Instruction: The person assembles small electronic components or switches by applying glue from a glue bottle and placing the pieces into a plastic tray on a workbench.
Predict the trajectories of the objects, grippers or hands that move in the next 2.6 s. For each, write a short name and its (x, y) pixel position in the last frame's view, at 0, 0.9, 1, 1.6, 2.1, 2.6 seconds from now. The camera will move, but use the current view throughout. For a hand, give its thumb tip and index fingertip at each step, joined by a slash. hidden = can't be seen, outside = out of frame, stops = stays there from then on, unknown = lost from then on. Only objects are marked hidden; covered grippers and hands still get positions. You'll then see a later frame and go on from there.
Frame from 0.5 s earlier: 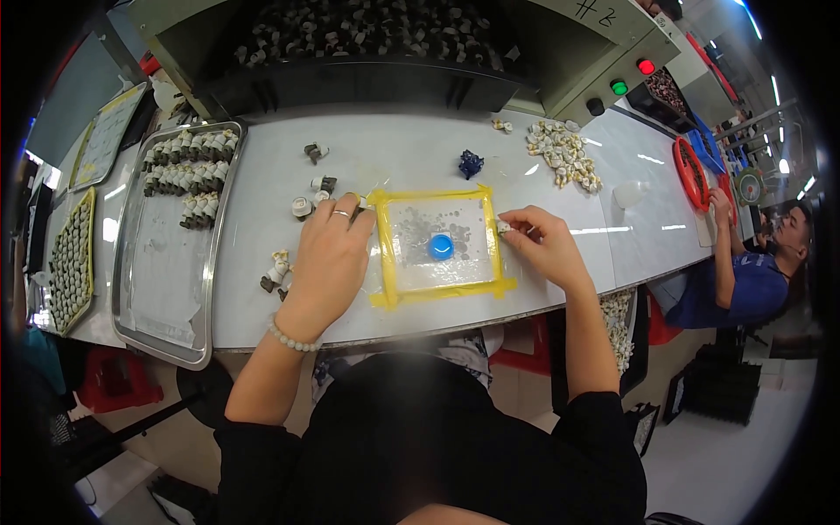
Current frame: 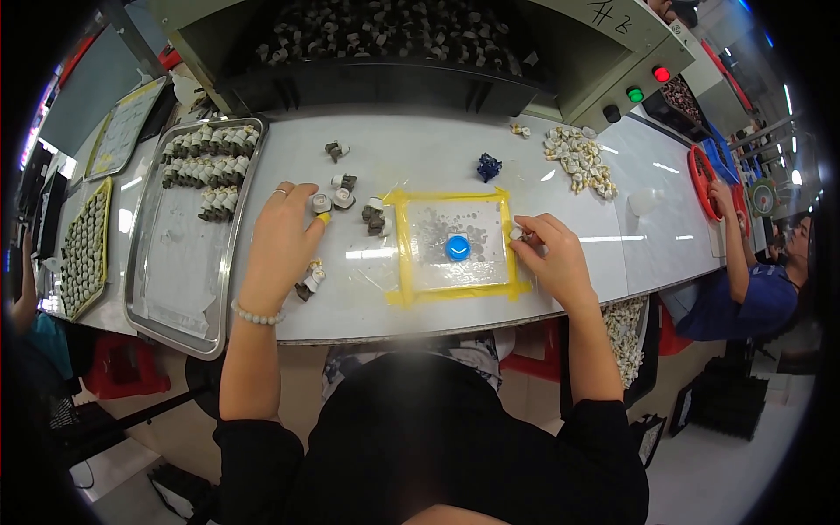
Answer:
white and dark figurine body: (319, 203) (400, 270) (402, 270) (435, 275) (429, 280) (333, 285)
small white and yellow figurine head: (517, 234) hidden hidden (457, 264) (442, 275) (336, 268)
left hand: (314, 221)/(312, 193) (398, 278)/(407, 254) (404, 280)/(409, 254) (422, 284)/(423, 264) (420, 286)/(421, 272) (327, 307)/(331, 289)
right hand: (519, 243)/(519, 226) (467, 254)/(458, 240) (467, 253)/(458, 239) (467, 269)/(456, 247) (461, 284)/(449, 266) (570, 189)/(577, 181)

